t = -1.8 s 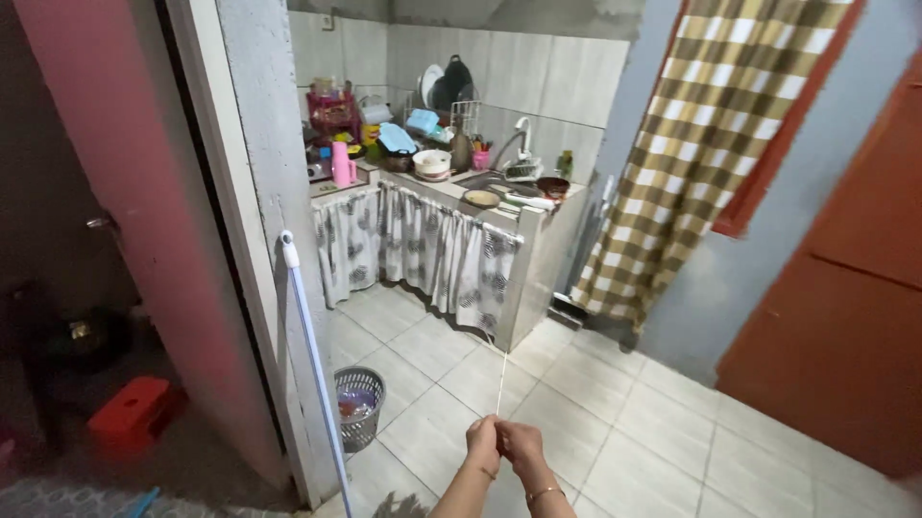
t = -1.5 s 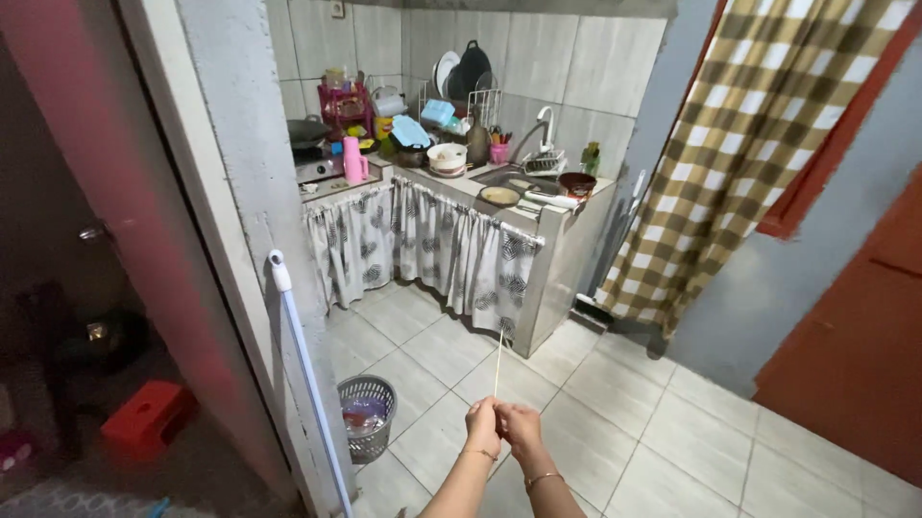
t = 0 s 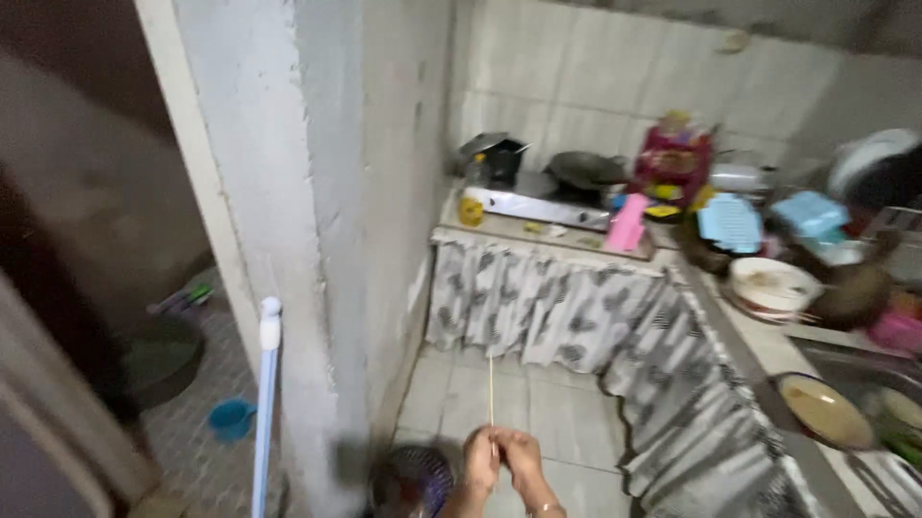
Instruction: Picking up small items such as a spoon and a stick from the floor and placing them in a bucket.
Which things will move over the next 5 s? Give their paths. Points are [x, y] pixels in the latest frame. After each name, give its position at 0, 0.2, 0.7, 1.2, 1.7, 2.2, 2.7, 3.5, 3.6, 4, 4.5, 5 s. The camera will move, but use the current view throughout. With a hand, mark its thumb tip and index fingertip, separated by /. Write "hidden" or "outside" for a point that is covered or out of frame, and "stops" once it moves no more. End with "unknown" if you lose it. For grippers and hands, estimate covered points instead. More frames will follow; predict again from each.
thin wooden stick: [491, 394] [464, 374] [418, 444] [409, 489] hidden hidden hidden hidden hidden hidden hidden hidden
left hand: [491, 430]/[495, 428] [473, 425]/[470, 412] [419, 455]/[424, 457] [412, 493]/[421, 492] [380, 482]/[392, 481] outside outside unknown
right hand: [496, 436]/[493, 437] [472, 412]/[467, 416] [424, 453]/[430, 465] [413, 498]/[415, 504] [410, 474]/[406, 484] [336, 490]/[330, 499] outside outside outside outside outside unknown

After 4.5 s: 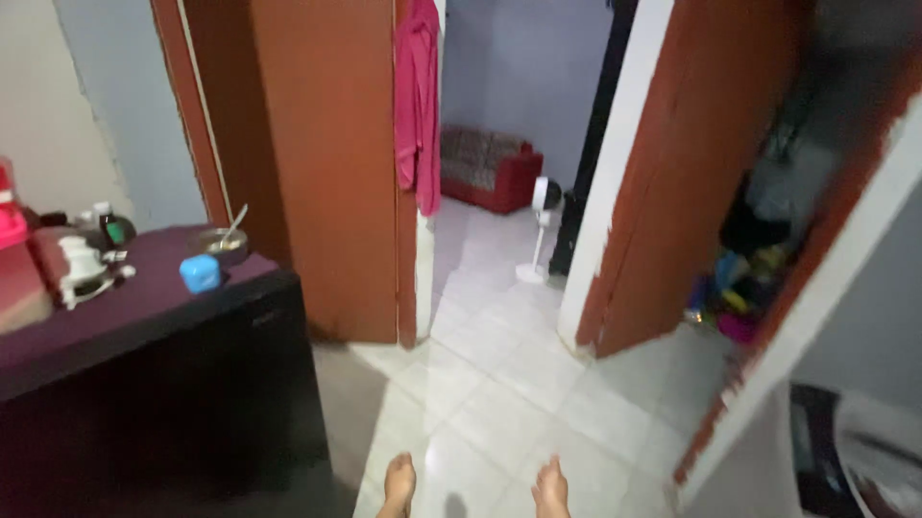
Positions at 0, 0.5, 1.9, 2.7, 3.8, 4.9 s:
left hand: [406, 445]/[406, 450] [423, 350]/[424, 353] [463, 261]/[463, 266] [486, 222]/[485, 227] [517, 194]/[516, 198] [549, 211]/[543, 216]
right hand: [556, 447]/[540, 460] [553, 367]/[541, 377] [545, 265]/[538, 273] [557, 219]/[556, 230] [572, 190]/[572, 199] [570, 209]/[572, 212]

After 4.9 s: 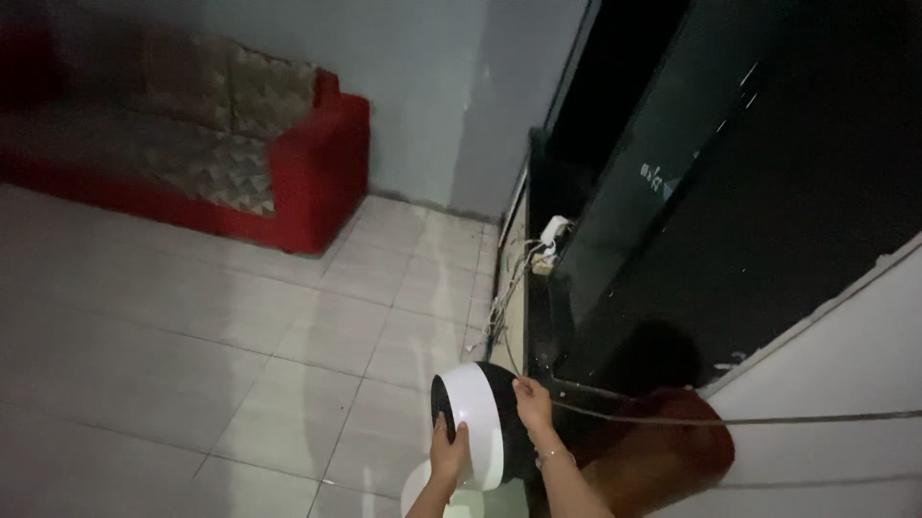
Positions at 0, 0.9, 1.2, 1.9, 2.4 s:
white and black standing fan: [480, 423] [533, 445] [555, 454] [534, 437] [550, 416]
left hand: [463, 418]/[440, 412] [550, 447]/[502, 425] [574, 465]/[526, 441] [532, 437]/[517, 419] [382, 340]/[363, 323]
right hand: [515, 377]/[517, 375] [574, 418]/[579, 434] [601, 435]/[604, 461] [575, 431]/[586, 442] [508, 328]/[515, 326]

